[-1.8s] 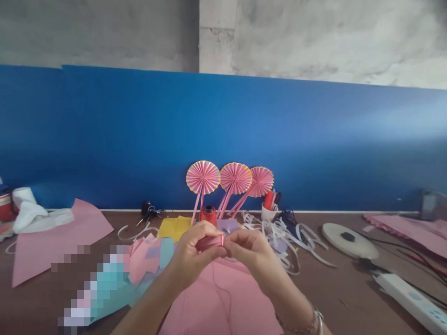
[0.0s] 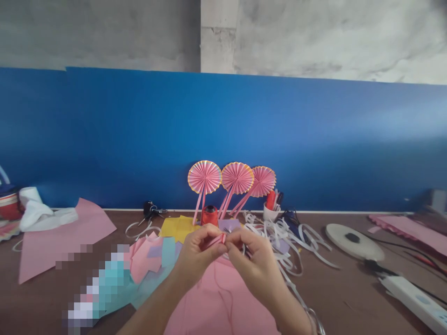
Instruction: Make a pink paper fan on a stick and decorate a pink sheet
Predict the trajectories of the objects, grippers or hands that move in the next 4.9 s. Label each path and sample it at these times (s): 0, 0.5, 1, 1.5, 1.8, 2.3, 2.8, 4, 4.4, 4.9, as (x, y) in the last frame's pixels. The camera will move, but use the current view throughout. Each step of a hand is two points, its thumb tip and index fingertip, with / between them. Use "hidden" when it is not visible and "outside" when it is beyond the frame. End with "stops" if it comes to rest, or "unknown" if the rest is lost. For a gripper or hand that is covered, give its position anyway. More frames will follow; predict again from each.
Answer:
pink pleated paper fan: (216, 241) (215, 242) (218, 242) (216, 238) (215, 240) (214, 245) (214, 245) (209, 248) (209, 240) (211, 242)
left hand: (229, 244)/(224, 247) (229, 248)/(222, 245) (229, 240)/(227, 247) (221, 235)/(222, 241) (223, 245)/(226, 240) (225, 252)/(228, 241) (225, 251)/(228, 241) (221, 254)/(225, 250) (221, 245)/(223, 238) (221, 247)/(223, 242)
right hand: (230, 245)/(227, 254) (228, 245)/(226, 256) (229, 243)/(232, 251) (221, 237)/(219, 249) (223, 238)/(224, 253) (226, 248)/(227, 254) (227, 247)/(228, 252) (228, 245)/(229, 253) (221, 238)/(222, 252) (223, 241)/(224, 250)

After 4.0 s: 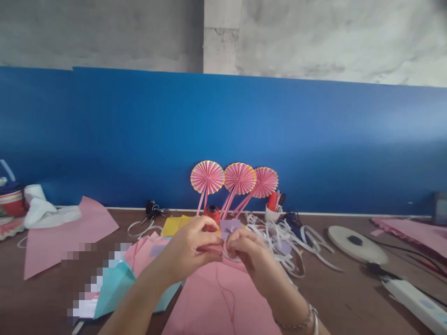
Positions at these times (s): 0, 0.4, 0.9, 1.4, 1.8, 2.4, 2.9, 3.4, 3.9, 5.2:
pink pleated paper fan: (212, 248) (213, 240) (214, 242) (214, 244) (215, 244) (176, 214) (189, 220) (199, 225) (204, 231) (202, 231)
pink paper handle stick: (233, 266) (233, 266) (233, 266) (233, 266) (233, 266) (233, 266) (236, 265) (235, 252) (234, 264) (231, 275)
left hand: (224, 254)/(228, 250) (224, 245)/(226, 238) (224, 247)/(226, 242) (224, 249)/(228, 241) (225, 251)/(229, 241) (169, 201)/(177, 200) (184, 203)/(192, 206) (212, 219)/(207, 227) (204, 216)/(209, 233) (198, 213)/(209, 221)
right hand: (232, 245)/(232, 253) (225, 238)/(225, 252) (226, 241)/(227, 250) (226, 242)/(227, 251) (228, 246)/(229, 250) (239, 235)/(239, 244) (225, 254)/(222, 259) (225, 237)/(221, 240) (221, 236)/(225, 244) (218, 240)/(222, 248)

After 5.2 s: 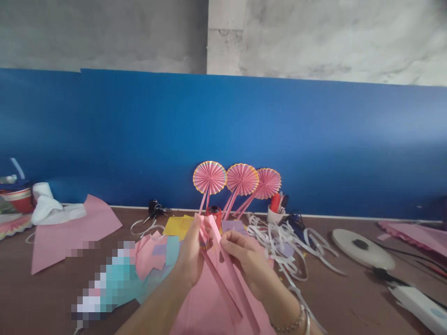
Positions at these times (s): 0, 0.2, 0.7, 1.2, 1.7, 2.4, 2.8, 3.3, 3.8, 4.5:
pink pleated paper fan: (204, 231) (204, 232) (204, 233) (203, 235) (205, 234) (208, 237) (208, 237) (211, 238) (218, 235) (222, 242)
pink paper handle stick: (233, 274) (230, 269) (225, 280) (222, 271) (232, 278) (228, 278) (228, 278) (227, 276) (240, 275) (255, 278)
left hand: (200, 214)/(211, 222) (202, 213)/(214, 219) (201, 215)/(209, 222) (200, 212)/(207, 223) (198, 214)/(207, 224) (202, 218)/(216, 222) (207, 222)/(216, 227) (206, 221)/(215, 231) (225, 235)/(224, 234) (221, 231)/(220, 248)
right hand: (220, 241)/(224, 249) (222, 238)/(224, 247) (209, 256)/(215, 262) (219, 266)/(209, 269) (217, 251)/(219, 257) (216, 244)/(219, 253) (215, 247)/(218, 253) (211, 242)/(219, 249) (219, 242)/(219, 246) (229, 250)/(228, 255)

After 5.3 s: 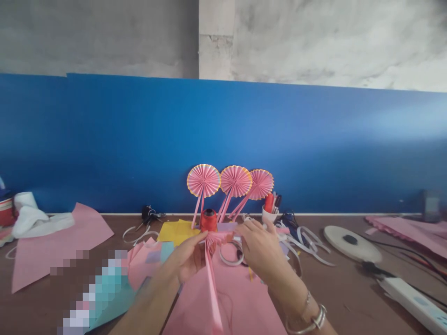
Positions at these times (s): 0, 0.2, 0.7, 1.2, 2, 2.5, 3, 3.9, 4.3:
pink pleated paper fan: (217, 240) (219, 236) (232, 241) (223, 218) (199, 210) (199, 212) (202, 215) (206, 218) (207, 222)
pink paper handle stick: (257, 228) (259, 217) (272, 210) (258, 227) (216, 274) (214, 259) (218, 255) (245, 234) (247, 233)
left hand: (210, 231)/(214, 236) (212, 234)/(216, 239) (227, 260)/(228, 243) (202, 225)/(212, 248) (208, 229)/(209, 221) (208, 231)/(212, 226) (210, 232)/(212, 222) (190, 222)/(188, 222) (188, 224)/(184, 226)
right hand: (246, 236)/(234, 236) (243, 230)/(231, 227) (253, 222)/(244, 221) (246, 219)/(241, 225) (211, 244)/(201, 241) (213, 254)/(209, 260) (218, 244)/(220, 261) (236, 226)/(234, 235) (239, 226)/(235, 232)

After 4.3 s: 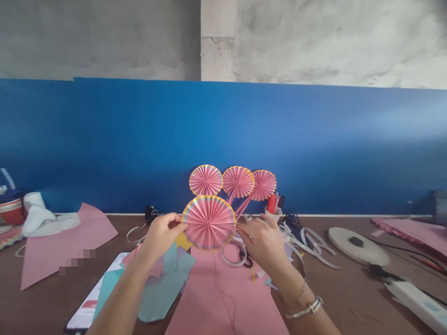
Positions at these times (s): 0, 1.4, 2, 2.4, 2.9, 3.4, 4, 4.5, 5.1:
pink pleated paper fan: (209, 222) (206, 208) (214, 208) (211, 207) (211, 205) (217, 210) (224, 216) (219, 212) (220, 214)
pink paper handle stick: (249, 234) (228, 248) (222, 270) (221, 270) (215, 266) (213, 278) (202, 276) (205, 273) (205, 283)
left hand: (190, 224)/(187, 226) (220, 235)/(223, 237) (216, 237)/(220, 238) (218, 235)/(220, 236) (216, 231)/(214, 233) (219, 238)/(217, 233) (221, 244)/(215, 242) (218, 240)/(212, 242) (221, 243)/(214, 245)
right hand: (241, 226)/(237, 233) (227, 236)/(223, 248) (218, 242)/(219, 257) (218, 245)/(217, 259) (237, 220)/(230, 222) (242, 222)/(238, 222) (250, 218)/(247, 218) (246, 217)/(242, 216) (244, 221)/(243, 222)

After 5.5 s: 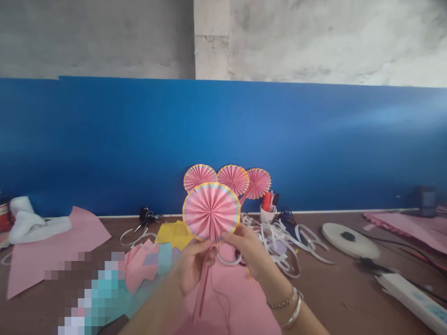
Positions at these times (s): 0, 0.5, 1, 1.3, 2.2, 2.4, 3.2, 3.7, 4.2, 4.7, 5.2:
pink pleated paper fan: (212, 212) (231, 232) (235, 245) (220, 216) (204, 200) (200, 202) (186, 211) (201, 212) (208, 217) (209, 211) (201, 212)
pink paper handle stick: (204, 282) (194, 290) (195, 282) (197, 283) (220, 244) (219, 245) (218, 246) (227, 274) (217, 292) (218, 285) (223, 283)
left hand: (217, 240)/(212, 243) (224, 259)/(219, 258) (223, 269)/(221, 264) (218, 242)/(216, 240) (210, 229)/(212, 223) (211, 232)/(209, 223) (210, 234)/(212, 229) (221, 240)/(221, 228) (220, 251)/(219, 249) (218, 243)/(219, 243) (217, 242)/(219, 241)
right hand: (223, 231)/(219, 225) (249, 212)/(247, 214) (244, 219)/(239, 217) (257, 212)/(258, 201) (221, 242)/(223, 254) (220, 242)/(217, 250) (211, 244)/(205, 249) (220, 232)/(218, 235) (229, 227)/(231, 228) (219, 235)/(220, 237) (215, 239)/(216, 236)

